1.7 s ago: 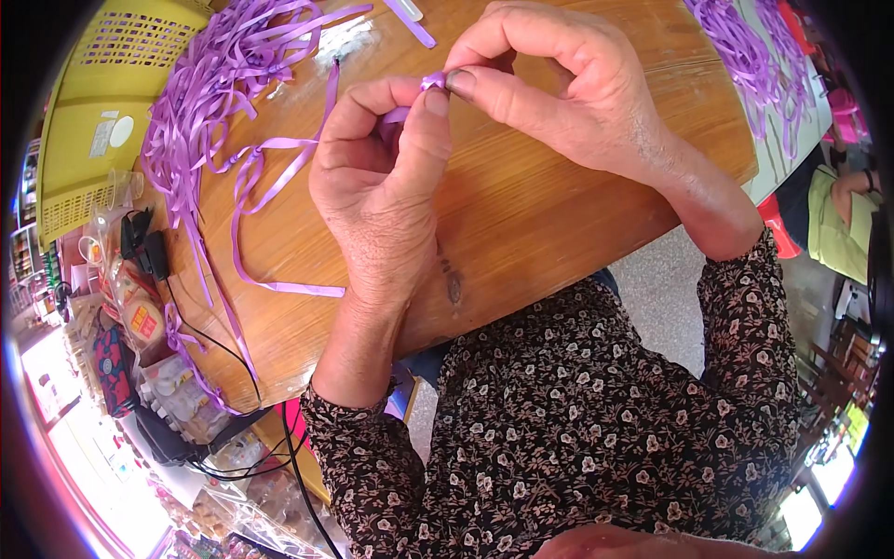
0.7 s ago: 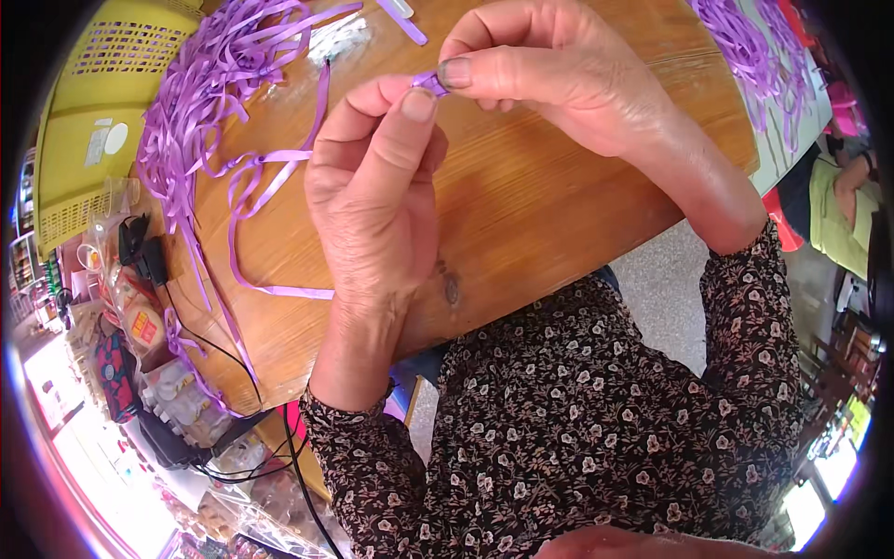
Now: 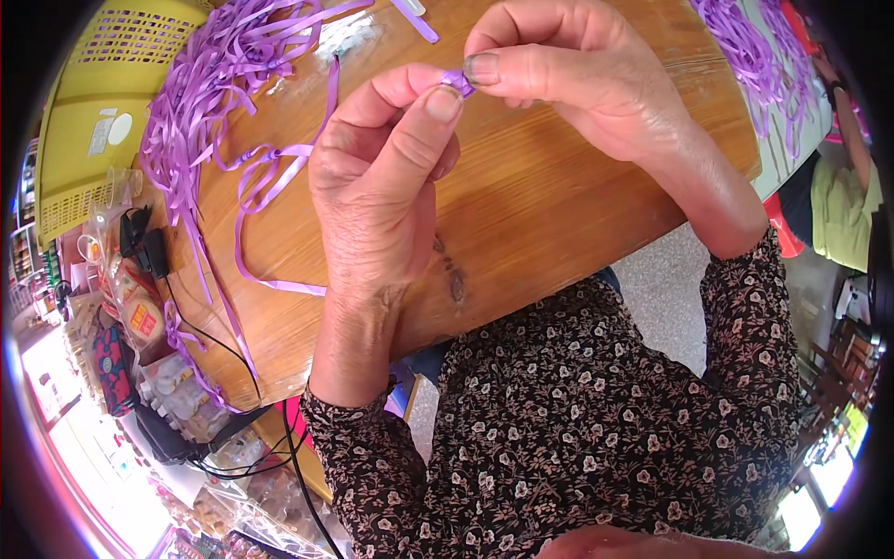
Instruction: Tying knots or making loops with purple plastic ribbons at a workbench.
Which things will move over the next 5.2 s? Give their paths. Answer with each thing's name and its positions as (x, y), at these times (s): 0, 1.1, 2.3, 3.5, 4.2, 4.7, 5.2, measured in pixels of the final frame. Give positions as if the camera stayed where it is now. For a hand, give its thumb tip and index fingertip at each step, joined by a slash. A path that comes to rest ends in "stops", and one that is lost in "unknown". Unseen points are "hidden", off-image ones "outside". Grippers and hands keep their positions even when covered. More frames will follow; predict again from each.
purple ribbon: (455, 81) (446, 94) (462, 79) (450, 80) (457, 85) (376, 96) (381, 106)
left hand: (431, 90)/(444, 74) (426, 92)/(449, 89) (442, 100)/(446, 88) (424, 102)/(418, 89) (438, 96)/(434, 90) (250, 92)/(244, 82) (274, 151)/(269, 138)
right hand: (484, 74)/(474, 74) (491, 92)/(473, 69) (504, 62)/(492, 37) (487, 81)/(458, 37) (503, 52)/(503, 62) outside outside

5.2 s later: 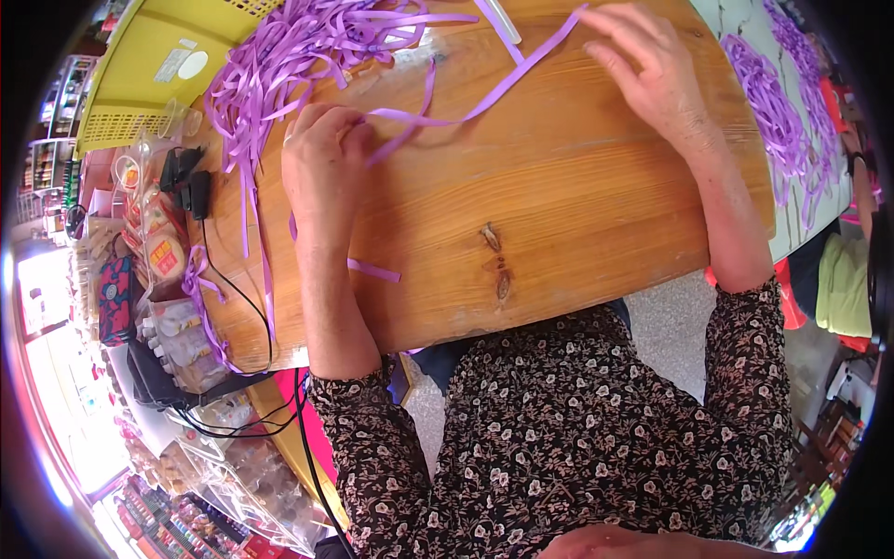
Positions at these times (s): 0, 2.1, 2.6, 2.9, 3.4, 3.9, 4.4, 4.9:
purple ribbon: (472, 115) (480, 81) (447, 71) (455, 90) (507, 160) (499, 164) (497, 162) (497, 148)
left hand: (358, 127)/(356, 114) (225, 257)/(223, 256) (189, 267)/(190, 253) (185, 243)/(200, 238) (363, 144)/(370, 133) (437, 142)/(445, 125) (454, 154)/(465, 140) (472, 148)/(474, 131)
right hand: (593, 42)/(584, 16) (763, 52)/(761, 39) (770, 47)/(760, 29) (778, 40)/(771, 24) (613, 58)/(582, 25) (527, 133)/(508, 108) (523, 145)/(499, 118) (521, 129)/(493, 101)

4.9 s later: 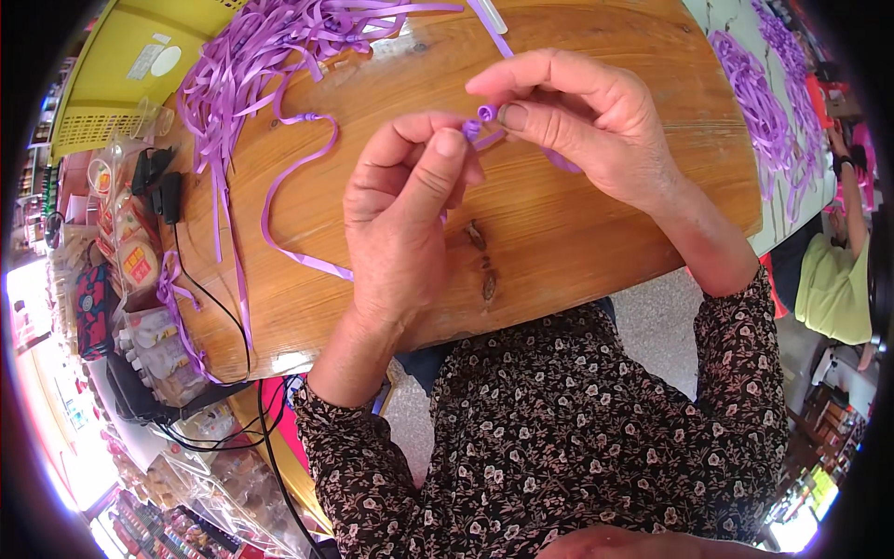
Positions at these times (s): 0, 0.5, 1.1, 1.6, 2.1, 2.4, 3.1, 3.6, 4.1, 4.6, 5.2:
purple ribbon: (485, 138) (483, 113) (443, 69) (501, 83) (526, 225) (563, 269) (567, 293) (565, 297) (572, 297) stops
left hand: (458, 139)/(459, 121) (490, 130)/(484, 90) (450, 85)/(434, 48) (475, 101)/(468, 55) (105, 173)/(114, 114) (456, 117)/(474, 77) (491, 116)/(492, 81) (498, 123)/(491, 88) (507, 128)/(504, 103) (517, 134)/(514, 118) (525, 152)/(522, 135)
right hand: (511, 118)/(481, 88) (518, 105)/(497, 59) (500, 127)/(454, 66) (532, 105)/(496, 87) unknown

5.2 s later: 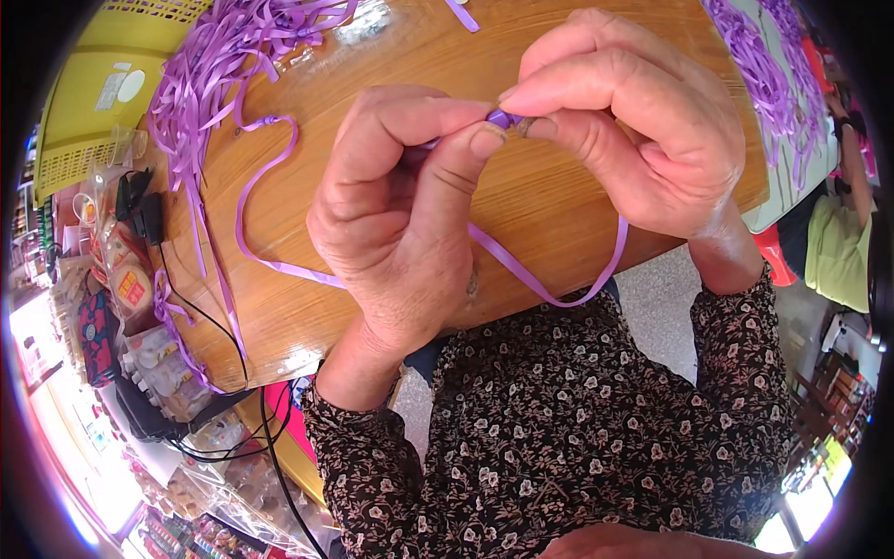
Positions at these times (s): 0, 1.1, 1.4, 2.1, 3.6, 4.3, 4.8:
purple ribbon: (552, 299) (565, 321) (575, 323) outside hidden hidden hidden
purple ribbon: (247, 187) (247, 187) (247, 187) (247, 187) (247, 188) (424, 96) (348, 57)
left hand: (485, 134)/(476, 114) (441, 98)/(460, 89) (452, 94)/(467, 85) (438, 101)/(442, 91) (519, 153)/(522, 127) (407, 70)/(400, 58) (219, 104)/(215, 102)
right hand: (584, 115)/(569, 83) (504, 110)/(467, 57) (509, 99)/(483, 67) unknown

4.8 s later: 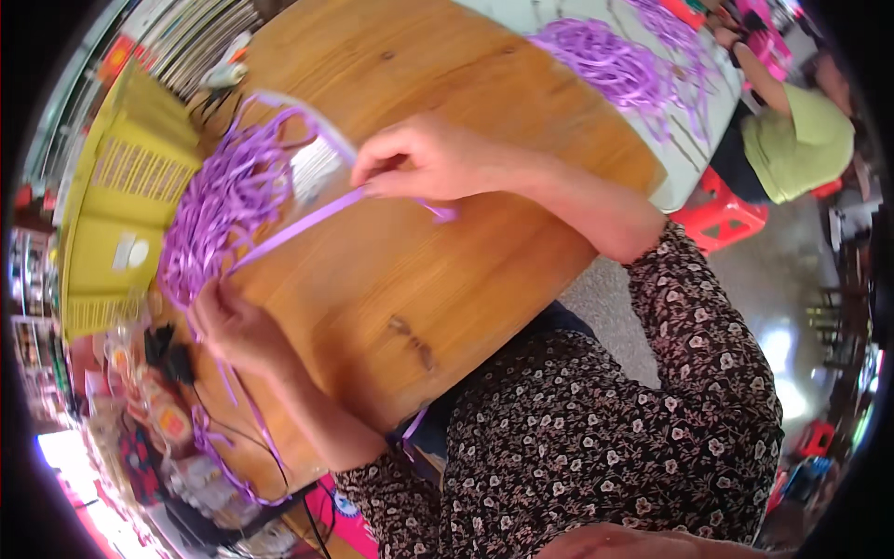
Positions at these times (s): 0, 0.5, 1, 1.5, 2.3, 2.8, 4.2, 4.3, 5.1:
purple ribbon: (300, 226) (298, 268) (345, 218) (267, 281) (268, 281) (263, 284) (266, 284) (266, 285) (277, 281)
left hand: (226, 272)/(224, 271) (351, 240)/(358, 231) (313, 238)/(318, 243) (360, 235)/(350, 210) (356, 237)/(358, 234) (374, 241)/(368, 237) (354, 237)/(355, 233) (351, 239)/(356, 236) (378, 246)/(379, 241)
right hand: (375, 194)/(365, 186) (361, 241)/(363, 220) (384, 195)/(372, 188) (386, 218)/(379, 212) (379, 198)/(362, 183) (393, 219)/(380, 215) (374, 233)/(350, 219) (373, 238)/(350, 229) (382, 217)/(365, 216)

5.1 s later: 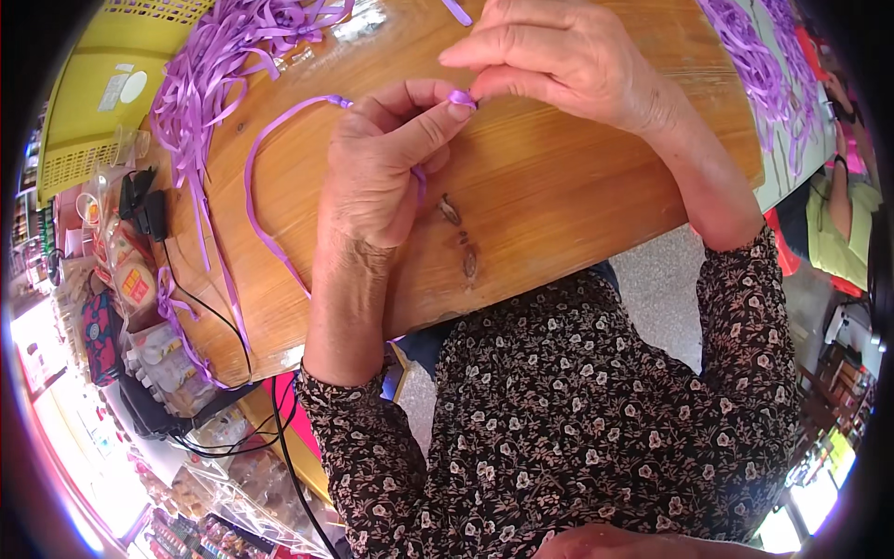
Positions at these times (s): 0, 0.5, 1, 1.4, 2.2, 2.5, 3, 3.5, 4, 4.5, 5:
left hand: (460, 101)/(460, 96) (458, 92)/(452, 83) (444, 87)/(448, 75) (435, 88)/(441, 78) (447, 95)/(446, 76) (453, 88)/(461, 76) (470, 87)/(480, 81) (442, 84)/(463, 81) unknown
right hand: (480, 65)/(463, 52) (481, 82)/(476, 72) (474, 70)/(455, 63) (475, 75)/(460, 69) (490, 67)/(488, 65) (488, 63)/(481, 58) (492, 70)/(487, 66) (490, 81)/(462, 38) (495, 50)/(485, 49) (481, 65)/(466, 40) (477, 70)/(463, 50)

